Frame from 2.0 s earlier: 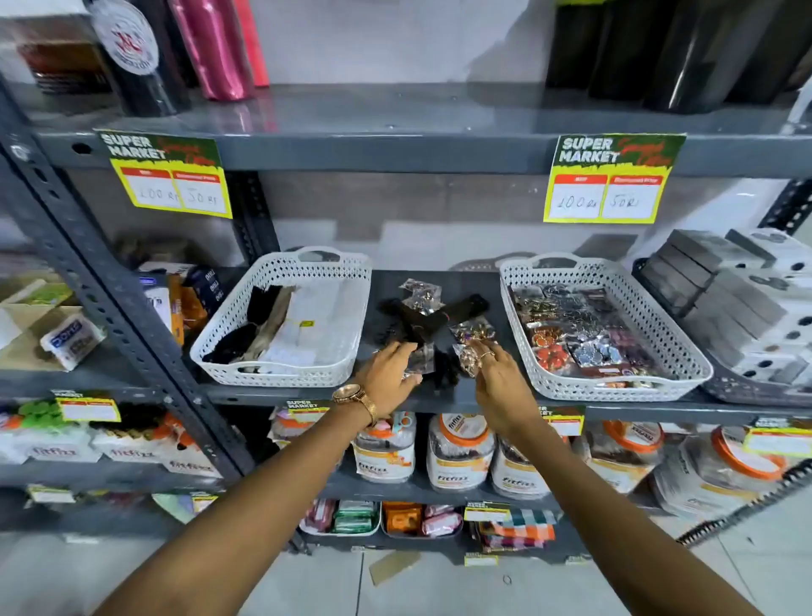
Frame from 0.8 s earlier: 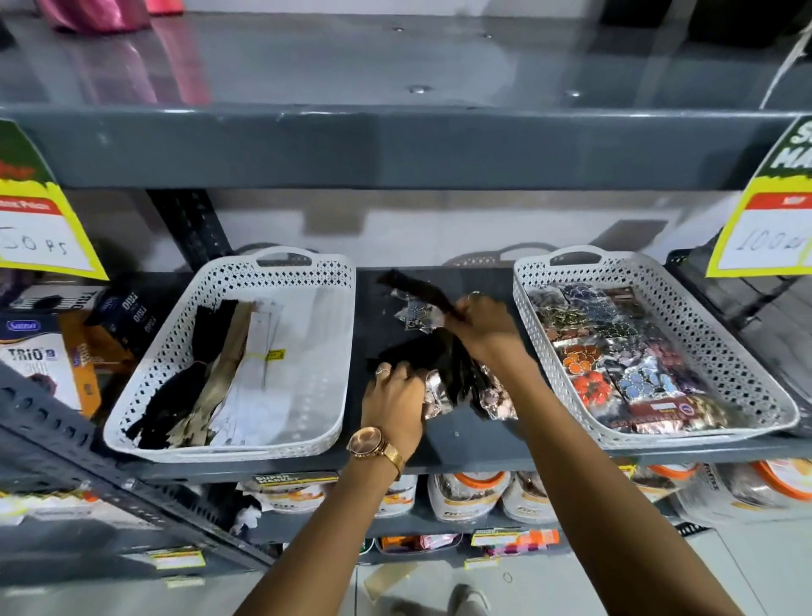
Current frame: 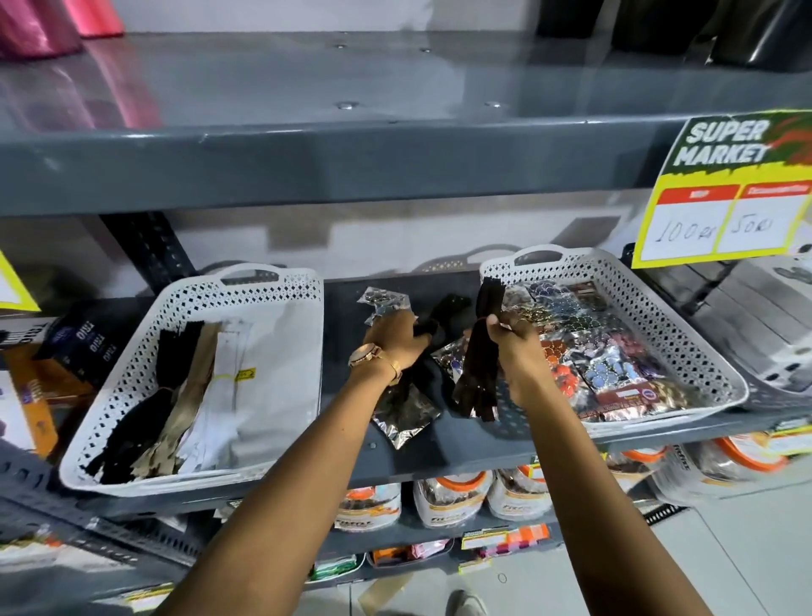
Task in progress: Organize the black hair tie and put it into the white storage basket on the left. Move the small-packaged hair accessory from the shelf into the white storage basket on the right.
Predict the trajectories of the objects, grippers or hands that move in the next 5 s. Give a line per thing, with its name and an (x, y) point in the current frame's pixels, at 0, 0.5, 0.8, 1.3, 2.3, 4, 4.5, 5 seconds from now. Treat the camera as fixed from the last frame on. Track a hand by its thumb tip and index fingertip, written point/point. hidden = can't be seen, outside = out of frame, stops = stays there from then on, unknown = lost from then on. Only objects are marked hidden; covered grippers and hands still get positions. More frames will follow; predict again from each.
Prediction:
dark brown bundle of hair ties: (482, 349) (416, 333) (354, 366) (359, 383) (365, 326) (384, 346) stops
black bundle of hair ties with red band: (425, 340) (394, 320) (358, 348) (372, 391) (393, 337) (396, 357) stops
clear packet of dark round accessories: (383, 304) (383, 304) (383, 304) (383, 304) (423, 320) (438, 317) (493, 347) (564, 384)
clear packet of pink accessories: (470, 399) (470, 399) (470, 399) (484, 382) (500, 390) stops
silvery accessory packet: (406, 417) (406, 417) (406, 417) (440, 400) (454, 394) stops
left hand: (426, 333)/(413, 337) (408, 303)/(399, 308) (375, 335)/(346, 322) (370, 377)/(336, 327) (399, 379)/(400, 338) (457, 310)/(442, 305) unknown
right hand: (490, 317)/(478, 323) (412, 302)/(409, 298) (379, 363)/(391, 343) (432, 381)/(452, 340) (418, 333)/(428, 313) (546, 298)/(555, 291) (611, 361)/(613, 343) (624, 364)/(623, 348)

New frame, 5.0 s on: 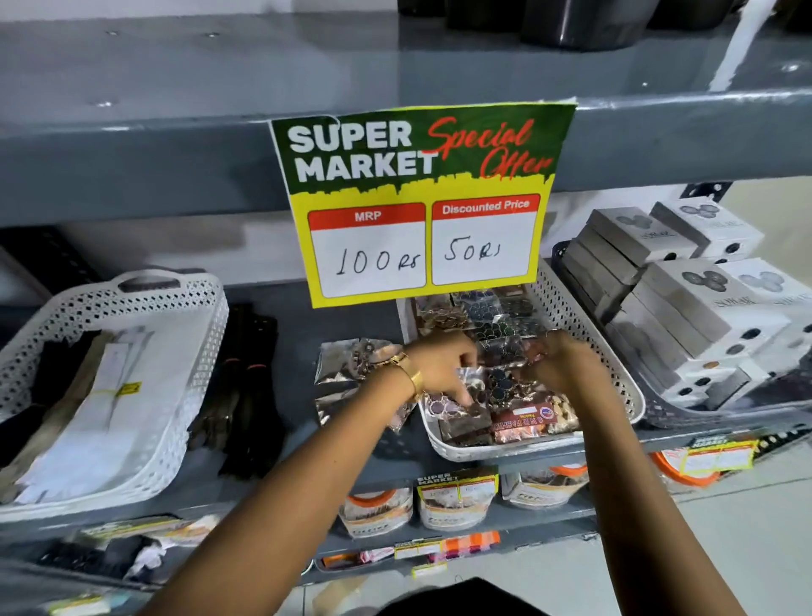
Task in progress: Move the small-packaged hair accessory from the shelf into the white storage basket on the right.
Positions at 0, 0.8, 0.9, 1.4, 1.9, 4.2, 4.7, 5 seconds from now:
clear packet of dark round accessories: (454, 400) (457, 409) (457, 410) stops
clear packet of pink accessories: (401, 414) (401, 414) (393, 407) (365, 391) (498, 328) (500, 347) stops
silvery accessory packet: (336, 406) (351, 408) (342, 409) (320, 334) (461, 332) hidden hidden hidden
silvery packet of brown accessories: (351, 359) (351, 359) (351, 359) (351, 359) (351, 359) (341, 307) (457, 317) hidden
left hand: (473, 399)/(473, 364) (347, 410)/(342, 395) (339, 420)/(329, 401) (316, 343)/(298, 355) (448, 367)/(440, 341) (343, 290)/(347, 282) (449, 314)/(442, 314) (447, 316)/(438, 318)
right hand: (525, 377)/(530, 358) (370, 384)/(360, 369) (372, 382)/(363, 370) (365, 380)/(350, 371) (490, 319)/(477, 313) unknown

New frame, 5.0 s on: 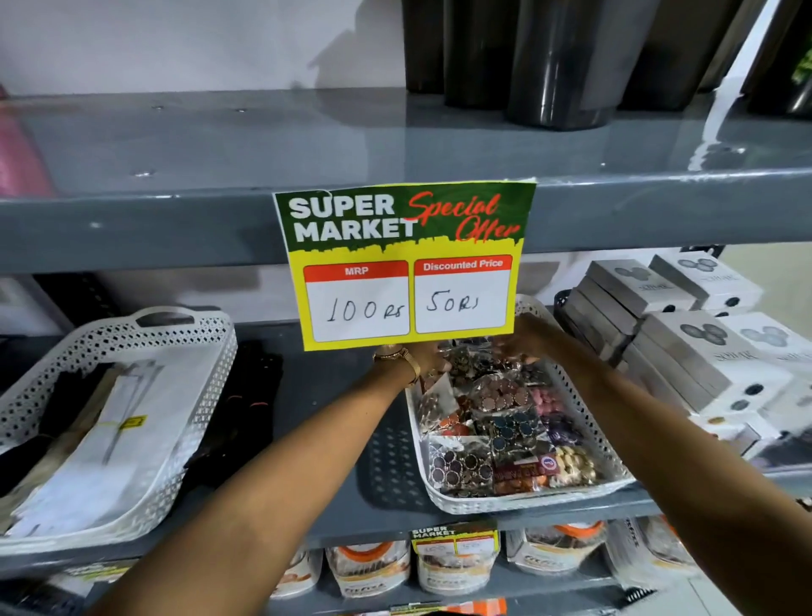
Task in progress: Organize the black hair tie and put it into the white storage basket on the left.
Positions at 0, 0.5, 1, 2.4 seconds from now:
dark brown bundle of hair ties: (232, 409) (232, 409) (229, 423) (18, 460)
black bundle of hair ties with red band: (258, 413) (196, 404) (190, 443) outside
left hand: (448, 361)/(440, 362) (281, 385)/(270, 363) (270, 433)/(274, 416) (99, 452)/(135, 428)
right hand: (499, 356)/(498, 355) (349, 345)/(351, 334) (281, 415)/(304, 423) (115, 435)/(134, 406)

